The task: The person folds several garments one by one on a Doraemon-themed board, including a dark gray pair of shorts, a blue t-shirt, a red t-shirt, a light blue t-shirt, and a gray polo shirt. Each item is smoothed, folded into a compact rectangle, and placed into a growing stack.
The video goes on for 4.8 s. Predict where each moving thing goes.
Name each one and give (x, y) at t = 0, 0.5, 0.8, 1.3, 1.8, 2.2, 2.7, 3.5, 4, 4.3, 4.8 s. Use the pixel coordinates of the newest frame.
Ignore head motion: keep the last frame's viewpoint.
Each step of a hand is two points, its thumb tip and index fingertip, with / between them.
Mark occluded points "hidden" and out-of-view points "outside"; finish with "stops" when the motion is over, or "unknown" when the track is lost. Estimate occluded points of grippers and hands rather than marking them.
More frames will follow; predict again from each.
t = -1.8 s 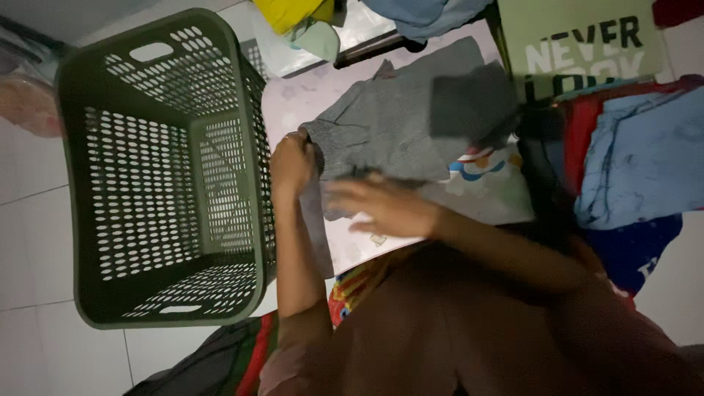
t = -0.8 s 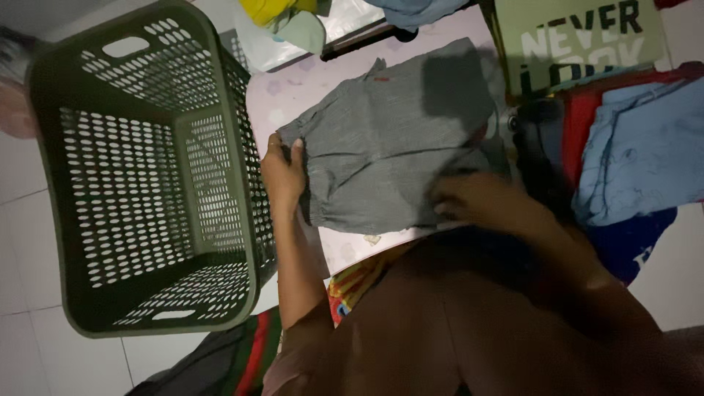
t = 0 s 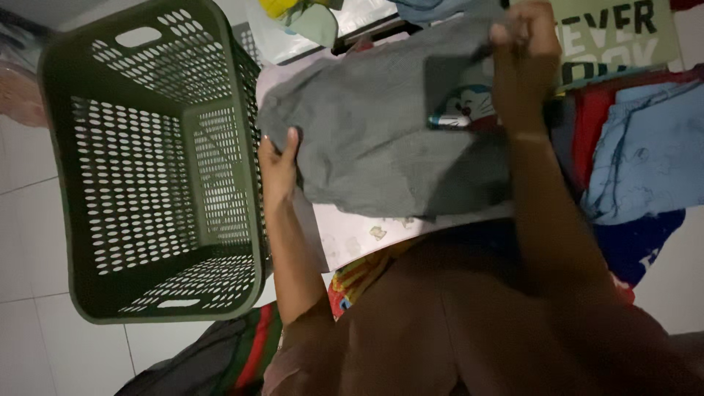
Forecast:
dark gray shorts: (387, 126) (394, 134) (393, 141) (390, 137) (382, 137) (383, 141) (382, 141) (381, 138) (382, 140) (384, 140) (378, 136)
left hand: (296, 130)/(295, 124) (317, 148)/(286, 126) (299, 139)/(276, 137) (281, 121)/(270, 119) (377, 138)/(332, 87) (336, 111)/(303, 84) (289, 105)/(272, 97) (370, 171)/(334, 92) (365, 118)/(345, 78) (335, 91)/(319, 72) (324, 98)/(310, 78)
right hand: (495, 30)/(500, 22) (470, 76)/(481, 66) (465, 75)/(488, 64) (454, 35)/(461, 24) (379, 105)/(387, 50) (403, 68)/(408, 32) (398, 73)/(413, 29) (393, 139)/(397, 89) (399, 103)/(420, 61) (435, 52)/(471, 34) (394, 53)/(406, 37)

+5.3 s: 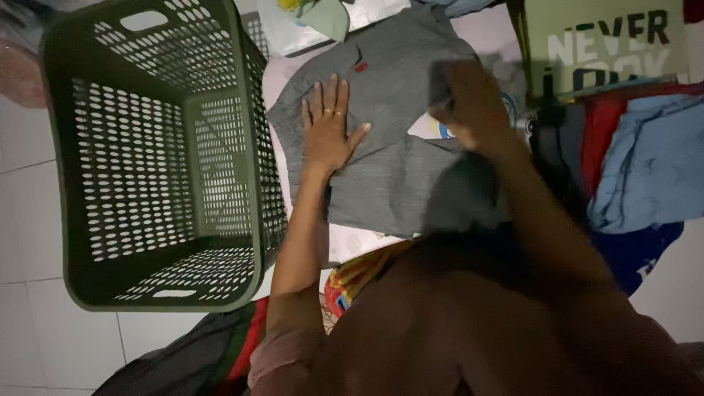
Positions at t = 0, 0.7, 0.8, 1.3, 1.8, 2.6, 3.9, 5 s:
left hand: (371, 125)/(344, 81) (322, 157)/(286, 141) (343, 160)/(329, 134) (377, 159)/(345, 116) (406, 169)/(391, 127) (375, 197)/(343, 152) (307, 163)/(276, 152) (315, 220)/(314, 204)
right hand: (426, 116)/(442, 74) (466, 183)/(481, 178) (461, 176)/(475, 156) (478, 123)/(483, 122) (417, 170)/(427, 126) (427, 177)/(448, 123) (419, 235)/(407, 208) (493, 211)/(486, 199)

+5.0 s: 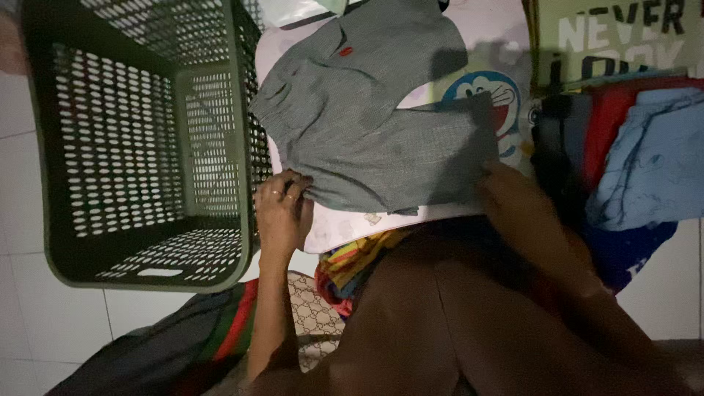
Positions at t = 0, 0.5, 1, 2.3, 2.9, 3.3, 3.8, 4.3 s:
dark gray shorts: (374, 117) (373, 132) (368, 129) (375, 121) (381, 117) (380, 109) stops
left hand: (305, 199)/(304, 182) (281, 201)/(279, 195) (263, 178)/(260, 174) (374, 162)/(362, 113) (378, 77)/(366, 55) (378, 69)/(390, 41) (411, 101)/(404, 49) (413, 96)/(406, 52)
right hand: (491, 195)/(484, 182) (544, 161)/(539, 156) (440, 31)/(430, 27) (427, 43)/(447, 40) (417, 47)/(426, 34) (411, 67)/(415, 31) (436, 71)/(452, 58) (474, 88)/(489, 83)

